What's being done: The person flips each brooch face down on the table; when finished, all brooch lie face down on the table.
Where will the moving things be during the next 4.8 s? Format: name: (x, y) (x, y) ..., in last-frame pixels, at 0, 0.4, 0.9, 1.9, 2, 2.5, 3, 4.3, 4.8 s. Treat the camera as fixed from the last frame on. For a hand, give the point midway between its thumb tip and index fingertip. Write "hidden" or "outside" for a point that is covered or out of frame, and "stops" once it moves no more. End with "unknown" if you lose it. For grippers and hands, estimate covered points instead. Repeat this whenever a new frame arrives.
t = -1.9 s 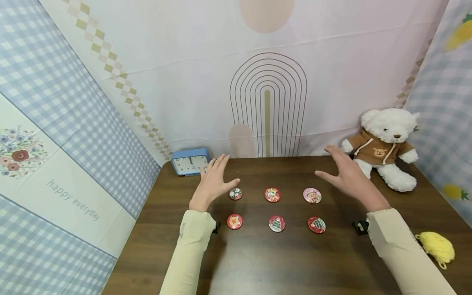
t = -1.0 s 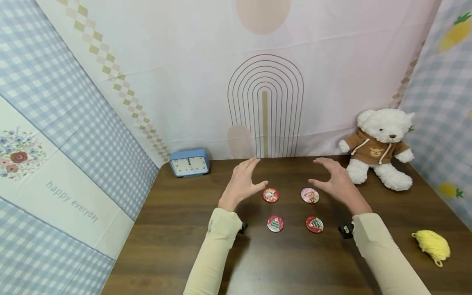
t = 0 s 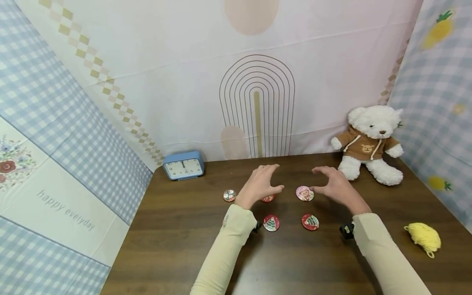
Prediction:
left hand: (283, 175) (293, 177) (300, 180) (306, 190) (305, 190) (304, 194) stops
right hand: (313, 179) (314, 180) (315, 183) (310, 191) (309, 192) (308, 194) (307, 194) (314, 192) (314, 191)

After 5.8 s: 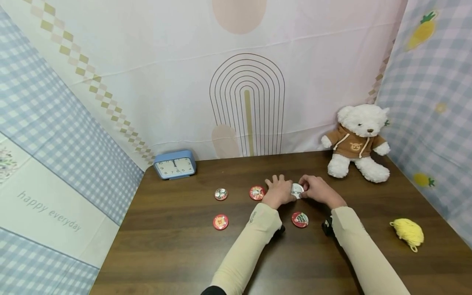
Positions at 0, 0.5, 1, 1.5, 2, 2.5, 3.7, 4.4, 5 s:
left hand: (296, 190) (296, 193) (290, 186) (275, 185) (263, 189) (259, 194) stops
right hand: (301, 189) (301, 190) (297, 183) (285, 181) (269, 186) (263, 194) (262, 193) (263, 191) (264, 188)

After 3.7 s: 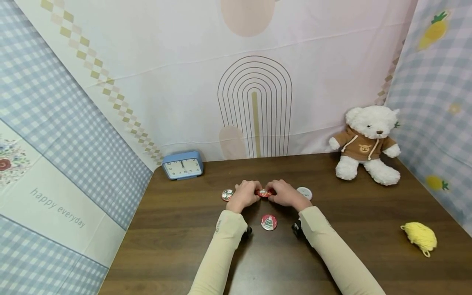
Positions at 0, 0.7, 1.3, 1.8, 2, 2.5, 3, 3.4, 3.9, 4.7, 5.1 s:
left hand: (262, 194) (262, 193) (264, 192) (265, 192) (265, 192) (265, 194) (262, 190) (254, 187) (234, 188) (221, 197) (224, 197)
right hand: (269, 194) (270, 192) (271, 190) (270, 191) (270, 192) (271, 191) (268, 188) (257, 185) (241, 190) (230, 196) (231, 197)

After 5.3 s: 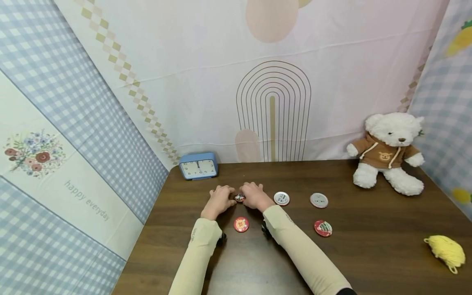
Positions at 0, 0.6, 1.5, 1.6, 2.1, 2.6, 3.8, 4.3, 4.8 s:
left hand: (238, 198) (240, 194) (243, 198) (243, 198) (241, 200) (238, 204) (239, 222) stops
right hand: (244, 199) (246, 196) (248, 197) (248, 196) (248, 198) (245, 205) (241, 223) (245, 226) (246, 225)

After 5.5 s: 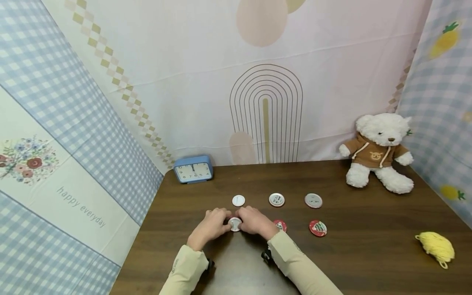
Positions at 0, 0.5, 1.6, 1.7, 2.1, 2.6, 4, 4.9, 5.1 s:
left hand: (232, 225) (234, 222) (237, 221) (238, 220) (242, 217) (254, 218) (273, 228) stops
right hand: (240, 224) (241, 222) (242, 221) (242, 221) (246, 217) (260, 217) (284, 229) stops

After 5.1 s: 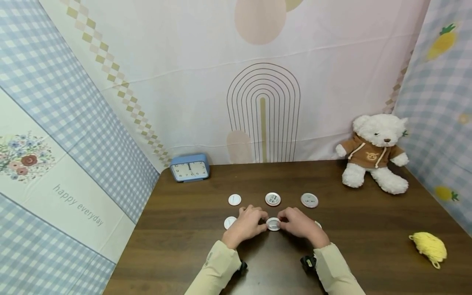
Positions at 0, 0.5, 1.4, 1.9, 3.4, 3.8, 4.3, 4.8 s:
left hand: (269, 225) (268, 226) (269, 224) (269, 224) (284, 220) (293, 221) (305, 227) (304, 228)
right hand: (279, 225) (278, 224) (278, 222) (278, 223) (307, 225) (314, 228) stops

